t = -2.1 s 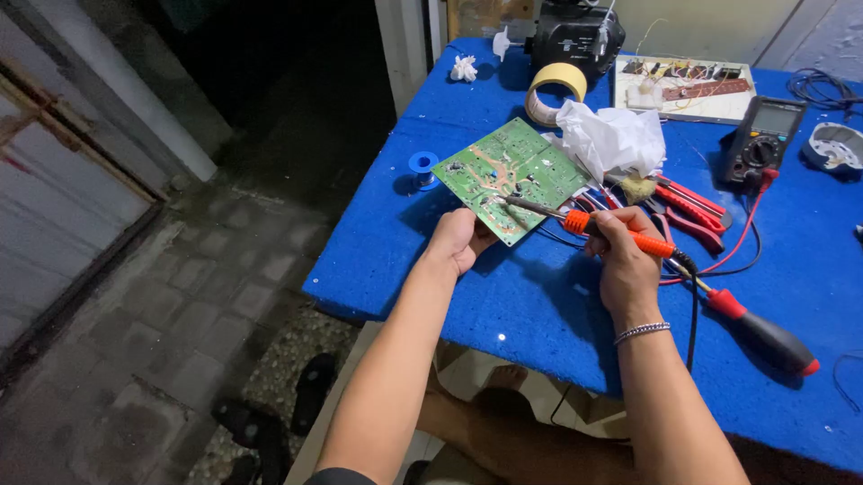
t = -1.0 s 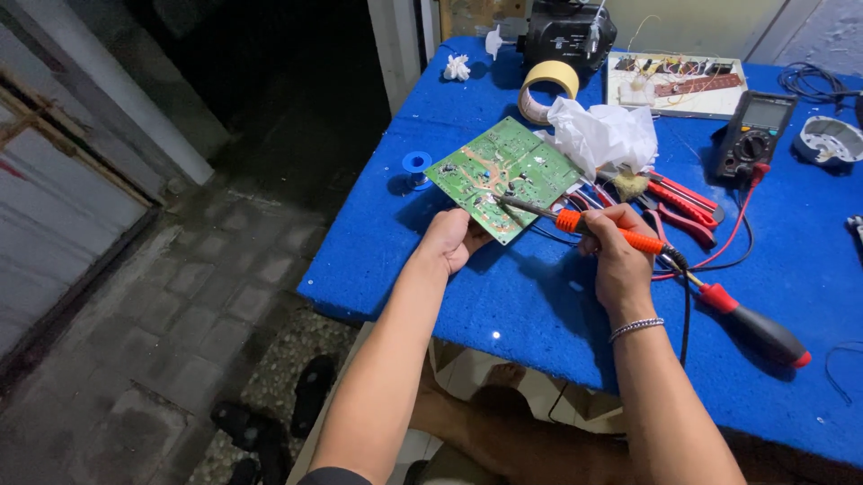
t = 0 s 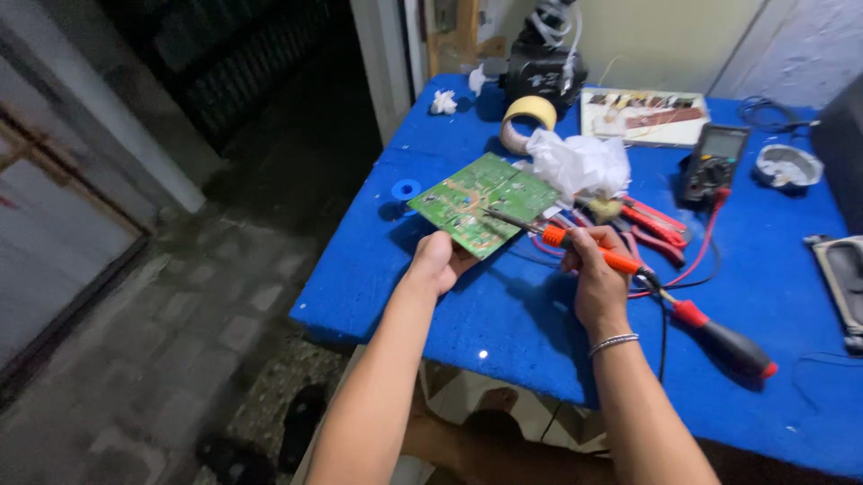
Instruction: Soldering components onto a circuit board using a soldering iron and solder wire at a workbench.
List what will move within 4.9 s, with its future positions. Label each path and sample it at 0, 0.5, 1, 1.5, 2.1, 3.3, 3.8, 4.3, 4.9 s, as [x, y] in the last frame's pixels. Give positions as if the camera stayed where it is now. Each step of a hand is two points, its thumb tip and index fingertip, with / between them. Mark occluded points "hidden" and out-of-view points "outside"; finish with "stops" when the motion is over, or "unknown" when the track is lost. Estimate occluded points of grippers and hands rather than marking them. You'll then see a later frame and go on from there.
green circuit board: [484, 205] [482, 211] [482, 211] [482, 211] [482, 211] [492, 200] [504, 174] [509, 182] [505, 186]
orange-handled soldering iron: [566, 241] [639, 222] [833, 178] [818, 197] [803, 216] stops
red-handled pliers: [643, 241] [643, 241] [643, 241] [643, 241] hidden [657, 230] [576, 240] [541, 228] [532, 247]
left hand: [462, 228]/[474, 227] [388, 290]/[404, 303] [405, 286]/[397, 271] [412, 288]/[403, 276] [407, 292]/[402, 284] [438, 225]/[436, 208] [474, 173]/[452, 176] [478, 194]/[453, 194] [476, 194]/[448, 192]
right hand: [577, 230]/[573, 237] [676, 222]/[650, 221] outside/[835, 183] [805, 173]/[780, 177] [616, 240]/[628, 234] [655, 234]/[669, 230] [577, 225]/[580, 236] [537, 246]/[544, 251] [529, 251]/[526, 262]

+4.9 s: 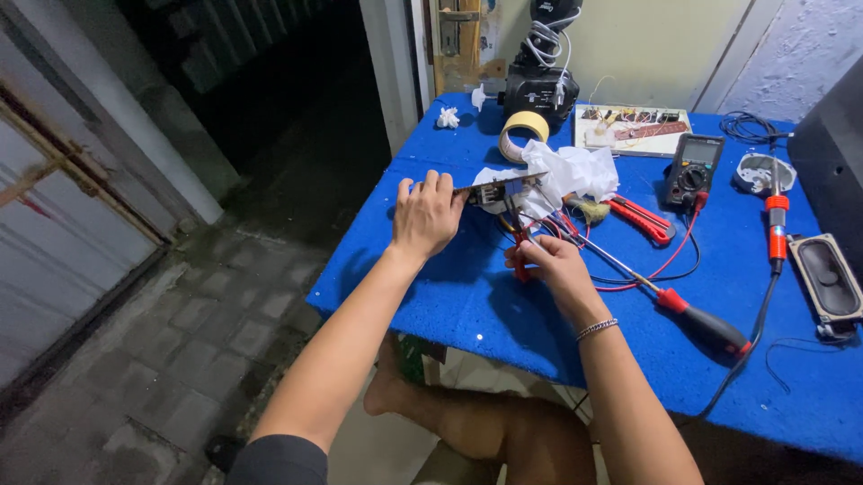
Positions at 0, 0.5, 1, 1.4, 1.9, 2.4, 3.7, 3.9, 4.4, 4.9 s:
green circuit board: [498, 187] [491, 193] [492, 195] [491, 205] [488, 211] [483, 214] [484, 221] [485, 215] [489, 209] [491, 204]
red-handled pliers: [520, 240] [517, 247] [516, 252] [509, 260] [491, 270] [481, 275] [478, 280] [476, 273] [489, 269] [498, 260]
left hand: [470, 192]/[446, 191] [447, 201]/[438, 196] [444, 205]/[439, 201] [448, 214]/[444, 209] [436, 221]/[435, 217] [459, 268]/[433, 248] [466, 263]/[462, 287] [476, 259]/[476, 273] [479, 229]/[479, 238] [475, 224]/[476, 233]
right hand: [517, 243]/[515, 254] [529, 247]/[518, 260] [528, 248]/[515, 262] [520, 253]/[508, 269] [501, 262]/[492, 281] [490, 266]/[480, 283] [497, 268]/[483, 283] [494, 263]/[479, 280] [505, 257]/[488, 279] [510, 246]/[497, 268]

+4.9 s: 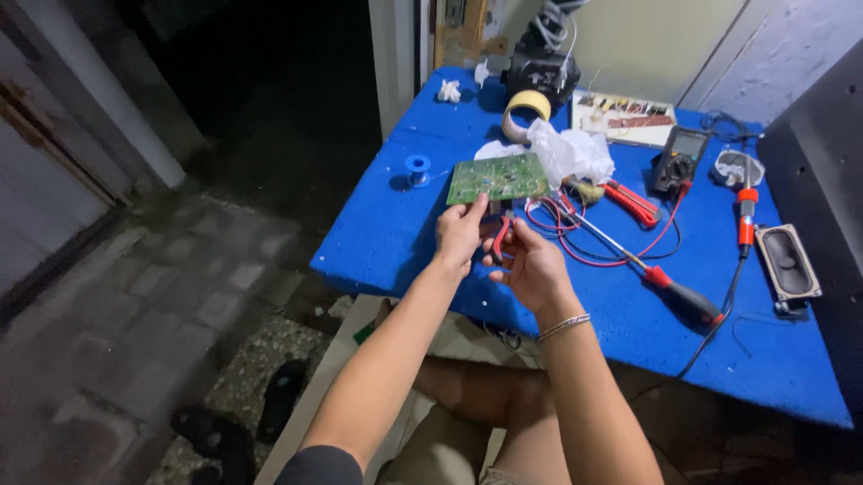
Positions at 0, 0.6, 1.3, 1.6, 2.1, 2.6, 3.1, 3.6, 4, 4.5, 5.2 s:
green circuit board: [498, 179] [495, 186] [483, 187] stops
orange-handled soldering iron: [746, 206] [746, 206] [746, 206] [746, 206] [742, 202] [740, 199] [707, 172] [584, 206] [569, 210] stops
red-handled pliers: [503, 233] [483, 249] [482, 254] [480, 254] [484, 256] stops
left hand: [483, 196]/[481, 206] [507, 215]/[501, 239] [486, 227]/[492, 246] stops
right hand: [518, 219]/[505, 240] [497, 233]/[486, 250] [714, 197]/[694, 200] [741, 214]/[718, 214] [755, 226]/[740, 207] [763, 216]/[753, 209] [715, 174]/[716, 170] [592, 193]/[582, 199] [573, 196]/[565, 206] [566, 199]/[562, 211] [567, 200]/[564, 215]

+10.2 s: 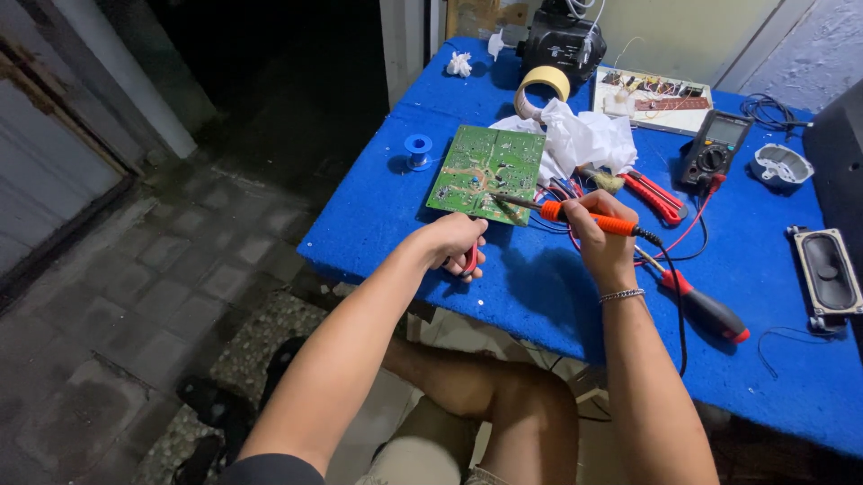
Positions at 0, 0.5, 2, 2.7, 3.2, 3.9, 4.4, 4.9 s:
left hand: [484, 220]/[482, 244] [484, 220]/[480, 243] [483, 215]/[475, 240] [484, 212]/[476, 234] [484, 210]/[474, 231] [478, 235]/[468, 240] [469, 258]/[468, 250] [475, 232]/[472, 233]

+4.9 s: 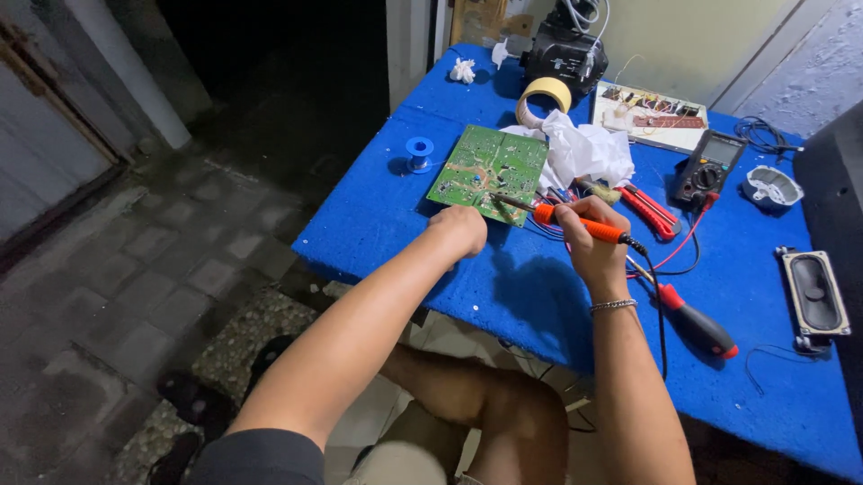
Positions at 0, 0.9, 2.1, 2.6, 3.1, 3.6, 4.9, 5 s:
green circuit board: [489, 174] [486, 176] [505, 151] [501, 153] [494, 160] [484, 177] stops
orange-handled soldering iron: [560, 218] [566, 209] [567, 160] [560, 163] [551, 171] [545, 191] [580, 201] [580, 201]
left hand: [468, 236]/[465, 236] [465, 237]/[462, 231] [490, 217]/[492, 212] [493, 208]/[493, 210] [492, 208]/[485, 213] [475, 233]/[467, 247] [475, 238]/[468, 232] [474, 239]/[468, 231]
right hand: [564, 207]/[562, 210] [551, 214]/[550, 200] [543, 177]/[556, 153] [535, 182]/[548, 156] [532, 191]/[542, 164] [528, 200]/[531, 182] [593, 182]/[587, 196] [594, 181]/[589, 197]

